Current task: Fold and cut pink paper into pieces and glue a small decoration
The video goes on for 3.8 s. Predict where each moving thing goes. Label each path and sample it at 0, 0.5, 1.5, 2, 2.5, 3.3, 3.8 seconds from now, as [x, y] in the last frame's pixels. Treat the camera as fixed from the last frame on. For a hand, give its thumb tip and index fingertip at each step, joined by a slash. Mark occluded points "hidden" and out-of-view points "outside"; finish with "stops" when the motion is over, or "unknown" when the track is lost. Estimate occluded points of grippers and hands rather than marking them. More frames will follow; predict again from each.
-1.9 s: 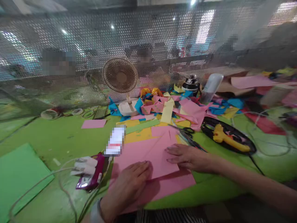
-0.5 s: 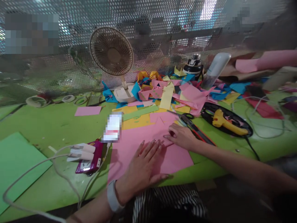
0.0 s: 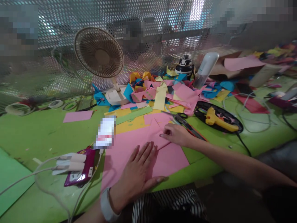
right hand: [161, 135]/[166, 136] [161, 136]/[165, 135] [161, 142]/[167, 142] [156, 152]/[164, 146] [167, 149]/[172, 143] [162, 152]/[168, 146] [163, 152]/[167, 145]

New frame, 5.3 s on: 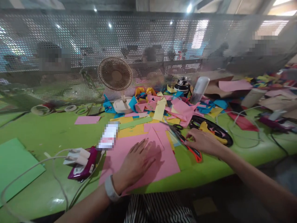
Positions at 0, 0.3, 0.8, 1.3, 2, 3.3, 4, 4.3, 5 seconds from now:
orange and black utility knife: [189, 147] [188, 145] [192, 132] [174, 135] [174, 142] [172, 153] [170, 154] [173, 152] [170, 153]
left hand: [155, 159]/[154, 144] [156, 169]/[156, 148] [151, 172]/[154, 147] unknown
right hand: [185, 141]/[188, 139] [190, 145]/[187, 141] [195, 135]/[194, 134] [176, 137]/[175, 137] [177, 146]/[172, 137] [175, 157]/[169, 149] [175, 158]/[169, 150] [177, 155]/[171, 147] [176, 155]/[170, 150]

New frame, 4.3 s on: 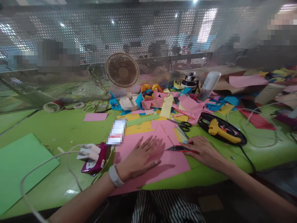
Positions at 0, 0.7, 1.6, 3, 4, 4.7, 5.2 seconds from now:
orange and black utility knife: [183, 149] [181, 150] [178, 151] [171, 155] [167, 157] [168, 166] [197, 138]
left hand: [160, 163]/[162, 142] [147, 157]/[156, 148] unknown
right hand: [187, 152]/[180, 144] [186, 152]/[179, 147] [183, 152]/[176, 148] [176, 158]/[169, 152] [171, 160]/[166, 155] [178, 166]/[172, 160] [199, 141]/[198, 136]

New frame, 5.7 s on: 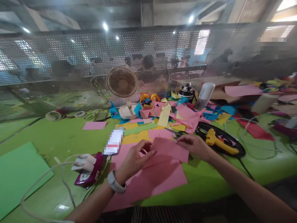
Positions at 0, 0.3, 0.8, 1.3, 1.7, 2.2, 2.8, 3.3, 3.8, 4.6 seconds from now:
pink paper sheet with diagonal crease: [153, 154] [152, 152] [155, 162] [155, 164] [160, 164] [151, 158] [151, 155] [151, 151] stops
pink rectangular paper strip: [171, 150] [182, 136] [188, 139] stops
left hand: [155, 150]/[154, 147] [154, 148]/[151, 142] [154, 147]/[152, 140] [154, 146]/[151, 139] [151, 144]/[146, 137] [149, 142]/[143, 143] [150, 163]/[151, 158] [149, 159]/[147, 161] [143, 159]/[137, 162] [164, 184]/[156, 155]
right hand: [178, 142]/[176, 143] [181, 129]/[180, 127] [161, 148]/[158, 136] [160, 151]/[158, 134] [160, 150]/[156, 137] [155, 156]/[153, 144] [158, 157]/[155, 159] [159, 159]/[160, 159] [158, 156]/[160, 157] [157, 155]/[160, 157]

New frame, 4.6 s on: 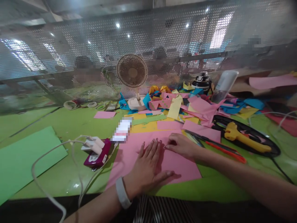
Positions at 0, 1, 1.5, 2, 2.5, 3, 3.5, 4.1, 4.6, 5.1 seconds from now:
left hand: [173, 176]/[164, 146] [171, 174]/[166, 146] [170, 173]/[166, 146] [172, 173]/[165, 147] [172, 176]/[161, 147] [163, 178]/[150, 148] [163, 178]/[151, 148] [163, 177]/[152, 148] [161, 149]/[151, 146] [165, 151]/[157, 158]
right hand: [165, 146]/[169, 148] [176, 145]/[176, 146] [178, 133]/[179, 133] [164, 168]/[162, 143] unknown

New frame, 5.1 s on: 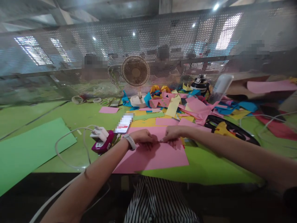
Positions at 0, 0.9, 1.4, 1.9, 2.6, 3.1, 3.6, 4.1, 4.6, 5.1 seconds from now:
pink paper sheet with diagonal crease: [155, 135] [150, 135] [154, 134] [157, 133] [163, 124] [160, 130] [157, 132] [157, 131] [156, 132] [159, 129]
left hand: [160, 143]/[153, 149] [136, 142]/[126, 151] [148, 142]/[151, 141] [148, 138]/[149, 139] [162, 132]/[161, 134] [159, 135]/[155, 138] [155, 135]/[154, 137] [167, 163]/[166, 136] [167, 161]/[164, 138] [166, 160]/[165, 137]
right hand: [159, 144]/[169, 145] [161, 143]/[170, 145] [168, 141]/[166, 142] [165, 138]/[167, 139] [168, 137]/[168, 139] [169, 136]/[171, 138] [170, 137]/[171, 139] [169, 137]/[171, 139] [169, 137]/[171, 140] [174, 136]/[176, 137]

